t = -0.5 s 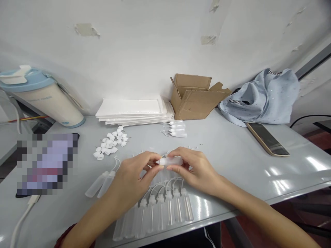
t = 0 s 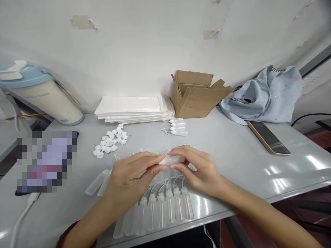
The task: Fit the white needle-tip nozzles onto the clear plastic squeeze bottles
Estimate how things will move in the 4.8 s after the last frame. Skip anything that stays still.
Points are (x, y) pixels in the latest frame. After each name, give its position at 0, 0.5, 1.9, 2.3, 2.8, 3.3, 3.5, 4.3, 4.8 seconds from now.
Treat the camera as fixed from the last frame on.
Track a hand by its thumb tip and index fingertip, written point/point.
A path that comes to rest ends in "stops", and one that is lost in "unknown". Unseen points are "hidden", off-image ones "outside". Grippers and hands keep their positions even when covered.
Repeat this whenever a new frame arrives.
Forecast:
clear plastic squeeze bottle: (175, 160) (180, 151) (173, 164) (175, 164) (174, 169) (175, 171) (174, 171) (173, 161) (183, 125)
white needle-tip nozzle: (162, 161) (166, 150) (161, 165) (163, 165) (163, 170) (161, 173) (161, 172) (162, 163) (173, 125)
left hand: (163, 164)/(168, 161) (160, 159)/(157, 161) (164, 161)/(163, 186) (166, 167)/(164, 185) (167, 165)/(162, 191) (166, 164)/(161, 191) (166, 162)/(158, 191) (162, 162)/(160, 176) (114, 134)/(114, 134)
right hand: (173, 164)/(169, 157) (178, 155)/(177, 151) (175, 170)/(168, 160) (176, 164)/(169, 164) (176, 168)/(169, 169) (173, 179)/(168, 168) (172, 181)/(168, 165) (170, 168)/(164, 163) (187, 128)/(183, 122)

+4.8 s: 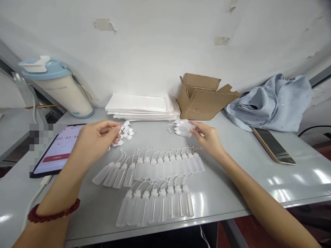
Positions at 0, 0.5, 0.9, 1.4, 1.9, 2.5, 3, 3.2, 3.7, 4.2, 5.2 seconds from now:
clear plastic squeeze bottle: (199, 163) (199, 163) (199, 163) (199, 163) (200, 163) (198, 133) (182, 155) (182, 156) (180, 158) (181, 164) (185, 160)
white needle-tip nozzle: hidden hidden hidden (130, 137) (134, 134) (149, 146) (174, 167) (169, 161) (168, 155) (170, 161) (173, 160)
left hand: (123, 129)/(123, 129) (127, 134)/(125, 135) (131, 138)/(129, 136) (134, 137)/(130, 137) (135, 136)/(132, 133) (155, 147)/(151, 144) (177, 171)/(178, 169) (175, 165)/(175, 161) (168, 155)/(166, 154) (167, 162)/(171, 168) (170, 156)/(167, 177)
right hand: (192, 130)/(189, 123) (193, 126)/(192, 120) (201, 125)/(201, 126) (203, 157)/(218, 166) (200, 158)/(213, 167) (198, 137)/(202, 139) (178, 157)/(180, 152) (177, 159)/(178, 153) (175, 164)/(175, 155) (175, 168)/(172, 164) (180, 167)/(177, 157)

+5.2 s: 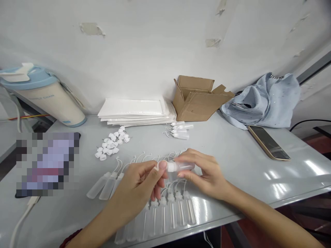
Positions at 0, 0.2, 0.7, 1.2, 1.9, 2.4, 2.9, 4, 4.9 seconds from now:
clear plastic squeeze bottle: (184, 166) (181, 170) (181, 169) (182, 170) (180, 172) (183, 172) (180, 167) (188, 139) (183, 136)
white needle-tip nozzle: (171, 167) (170, 170) (170, 170) (172, 173) (170, 173) (170, 174) (169, 172) (176, 140) (175, 131)
left hand: (167, 164)/(166, 186) (170, 168)/(167, 189) (170, 168)/(168, 186) (170, 176)/(173, 175) (167, 170)/(168, 184) (172, 176)/(164, 201) (169, 176)/(163, 188) (157, 159)/(155, 145) (108, 150)/(111, 150)
right hand: (178, 174)/(174, 164) (178, 177)/(174, 166) (178, 176)/(173, 165) (177, 168)/(173, 173) (183, 177)/(175, 168) (186, 178)/(176, 169) (182, 169)/(174, 166) (187, 139)/(182, 136) (190, 156)/(198, 164)

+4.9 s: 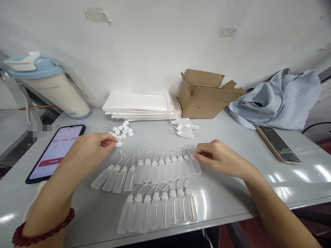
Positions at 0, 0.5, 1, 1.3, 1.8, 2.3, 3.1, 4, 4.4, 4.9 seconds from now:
clear plastic squeeze bottle: (197, 166) (197, 166) (199, 165) (195, 157) (184, 168) (180, 163) (181, 164) (182, 164) (181, 163) (181, 159)
white needle-tip nozzle: (119, 144) (127, 142) (136, 140) (157, 154) (168, 168) (168, 164) (169, 163) (172, 165) (170, 164) (168, 161)
right hand: (194, 154)/(202, 162) (197, 159)/(212, 168) (197, 162)/(207, 170) (195, 156)/(196, 159) (185, 167)/(181, 174) (183, 156)/(180, 160) (183, 154)/(184, 160) (183, 152)/(184, 160) (183, 154)/(183, 158) (184, 161)/(179, 158)

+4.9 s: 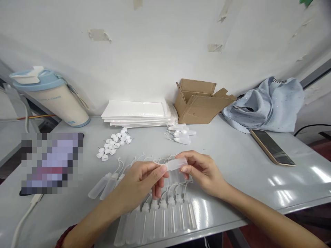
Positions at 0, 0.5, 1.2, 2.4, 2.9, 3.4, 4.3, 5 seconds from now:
clear plastic squeeze bottle: (177, 164) (177, 166) (176, 168) (186, 140) (188, 143) stops
white needle-tip nozzle: (165, 167) (168, 170) (168, 172) (178, 135) (180, 139) stops
clear plastic squeeze bottle: (187, 172) (187, 172) (187, 172) (187, 172) (187, 170) (189, 168) (176, 175) (176, 176)
white needle-tip nozzle: hidden hidden hidden hidden (124, 149) (137, 149) (162, 168) (165, 172)
left hand: (167, 167)/(166, 187) (167, 174)/(169, 182) (165, 176)/(167, 182) (129, 146)/(132, 148) (125, 149)/(127, 150) (141, 149)/(136, 148) (164, 169)/(163, 167) (166, 170)/(165, 174)
right hand: (181, 166)/(176, 163) (182, 161)/(178, 166) (179, 161)/(180, 173) (191, 141)/(189, 143) (191, 170)/(197, 175) (191, 170)/(197, 173) (177, 173)/(171, 182) (177, 172)/(169, 180)

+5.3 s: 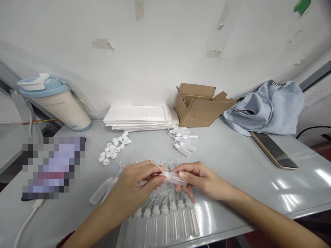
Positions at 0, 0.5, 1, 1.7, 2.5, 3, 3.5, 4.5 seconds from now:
clear plastic squeeze bottle: (177, 179) (177, 179) (177, 178) (178, 176) (177, 177) (178, 173) stops
left hand: (165, 175)/(166, 182) (166, 175)/(166, 185) (165, 179)/(173, 175) (167, 175)/(170, 175) (168, 174)/(168, 183) (169, 176)/(169, 180) (170, 171)/(164, 191) (173, 171)/(171, 197)
right hand: (178, 174)/(171, 182) (177, 174)/(171, 182) (177, 171)/(172, 181) (179, 171)/(171, 178) (178, 173)/(172, 178) (180, 168)/(177, 176) (178, 177)/(172, 167) (180, 175)/(173, 171)

